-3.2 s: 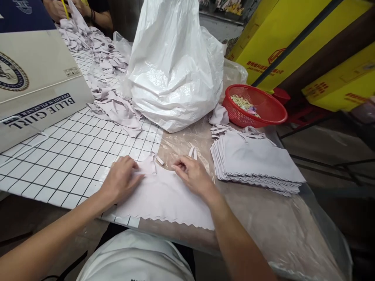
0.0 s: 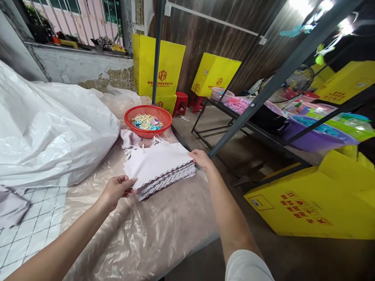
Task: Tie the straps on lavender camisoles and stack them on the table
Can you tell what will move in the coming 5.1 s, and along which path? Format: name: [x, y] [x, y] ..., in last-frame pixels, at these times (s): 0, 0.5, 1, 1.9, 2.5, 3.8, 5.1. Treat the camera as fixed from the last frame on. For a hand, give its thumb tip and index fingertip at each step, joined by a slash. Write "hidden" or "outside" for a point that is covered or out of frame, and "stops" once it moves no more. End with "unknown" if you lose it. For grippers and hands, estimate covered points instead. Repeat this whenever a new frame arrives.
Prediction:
lavender camisole with scalloped hem: [158, 162] [159, 164] [158, 162] [150, 164] stops
lavender camisole with scalloped hem: hidden hidden hidden outside [65, 229] [22, 246] [9, 255]
left hand: [141, 178]/[128, 184] [141, 183]/[129, 188] [159, 164]/[155, 151] [34, 223]/[42, 219] [62, 246]/[66, 244] [10, 213]/[38, 212] [7, 213]/[11, 217]
right hand: [186, 153]/[191, 157] [188, 156]/[190, 159] [162, 151]/[161, 143] [105, 213]/[98, 211] [82, 235]/[78, 234] [55, 244]/[70, 236] [35, 231]/[54, 205]

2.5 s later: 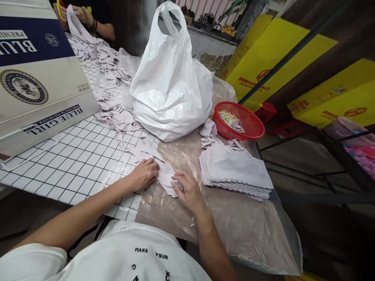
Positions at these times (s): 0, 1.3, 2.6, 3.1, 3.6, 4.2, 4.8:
lavender camisole with scalloped hem: [161, 170] [164, 168] [178, 172] [158, 135] [159, 163] [145, 180] [163, 172]
left hand: [154, 178]/[155, 178] [178, 147]/[175, 153] [195, 150]/[192, 152] [182, 68]/[150, 68] [124, 124]/[121, 119] [126, 157]/[119, 152] [121, 146]/[119, 142]
right hand: [174, 182]/[170, 179] [177, 179]/[175, 179] [189, 167]/[192, 157] [195, 176]/[195, 179] [218, 179]/[215, 176] [179, 172]/[184, 174] [195, 170]/[194, 167]

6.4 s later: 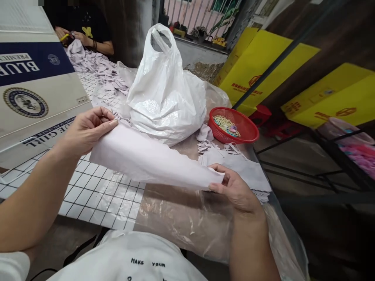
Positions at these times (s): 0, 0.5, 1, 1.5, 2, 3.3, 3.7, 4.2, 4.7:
lavender camisole with scalloped hem: [152, 162] [177, 166] [178, 139] [144, 199] [149, 199] [143, 199] [141, 197] [144, 193] [141, 196]
left hand: [121, 123]/[113, 121] [124, 120]/[121, 110] [119, 121]/[119, 115] [95, 209]/[102, 208] [117, 191]/[125, 177] [143, 162]/[140, 159] [143, 162]/[138, 157] [141, 163]/[137, 157] [139, 163]/[137, 157]
right hand: [206, 183]/[205, 172] [231, 175]/[241, 170] [228, 165]/[229, 162] [187, 233]/[179, 232] [180, 217]/[177, 199] [145, 175]/[146, 181] [139, 150]/[142, 152] [147, 212]/[139, 193] [136, 169]/[142, 169]

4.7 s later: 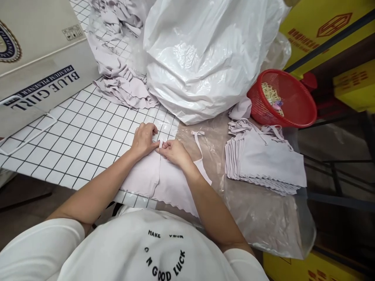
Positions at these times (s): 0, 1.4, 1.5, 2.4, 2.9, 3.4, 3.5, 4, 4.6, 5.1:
lavender camisole with scalloped hem: [162, 180] [170, 183] [170, 184] [171, 186] [170, 186] [169, 187] [169, 187] [168, 186] [172, 183] [170, 181]
left hand: [158, 141]/[156, 134] [162, 149]/[159, 148] [172, 155]/[167, 155] [160, 164]/[159, 160] [160, 163]/[157, 165] [159, 164]/[154, 166] [159, 163]/[153, 167] [162, 161]/[155, 166] [152, 172]/[157, 154] [141, 189]/[149, 167]
right hand: [155, 150]/[162, 151] [172, 148]/[170, 148] [171, 147]/[170, 149] [165, 155]/[171, 160] [165, 161]/[171, 165] [161, 162]/[168, 166] [160, 161]/[166, 165] [163, 152]/[166, 150] [163, 128]/[164, 117] [196, 212]/[193, 192]

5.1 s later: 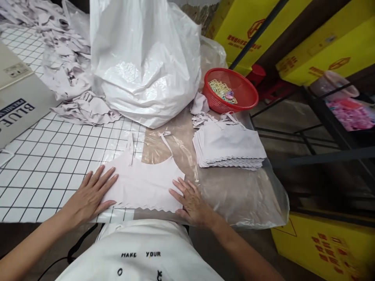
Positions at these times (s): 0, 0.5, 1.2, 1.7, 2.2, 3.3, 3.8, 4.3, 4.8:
lavender camisole with scalloped hem: [144, 183] [144, 187] [142, 190] [139, 186] [142, 186] [145, 188] [144, 191] stops
left hand: [115, 199]/[119, 175] [173, 178]/[180, 166] [172, 178]/[178, 165] [172, 178]/[177, 165] [172, 178]/[176, 165] [161, 175]/[159, 174] [162, 175]/[159, 177] stops
right hand: [174, 207]/[168, 188] [167, 150]/[170, 150] [189, 189]/[184, 196] [173, 160]/[177, 162] [197, 190]/[200, 199] [170, 166]/[169, 165] [167, 173]/[169, 175] [166, 174]/[170, 176] [165, 174]/[168, 178]

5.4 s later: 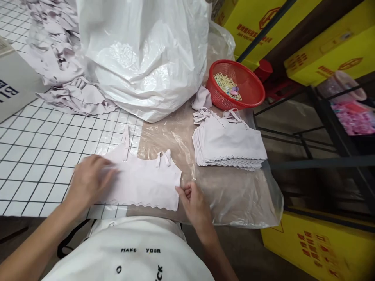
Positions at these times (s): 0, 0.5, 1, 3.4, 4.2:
lavender camisole with scalloped hem: [139, 183] [135, 199] [173, 243] [279, 114] [243, 141]
right hand: [176, 185]/[183, 190] [182, 204]/[189, 212] [227, 230]/[219, 222] unknown

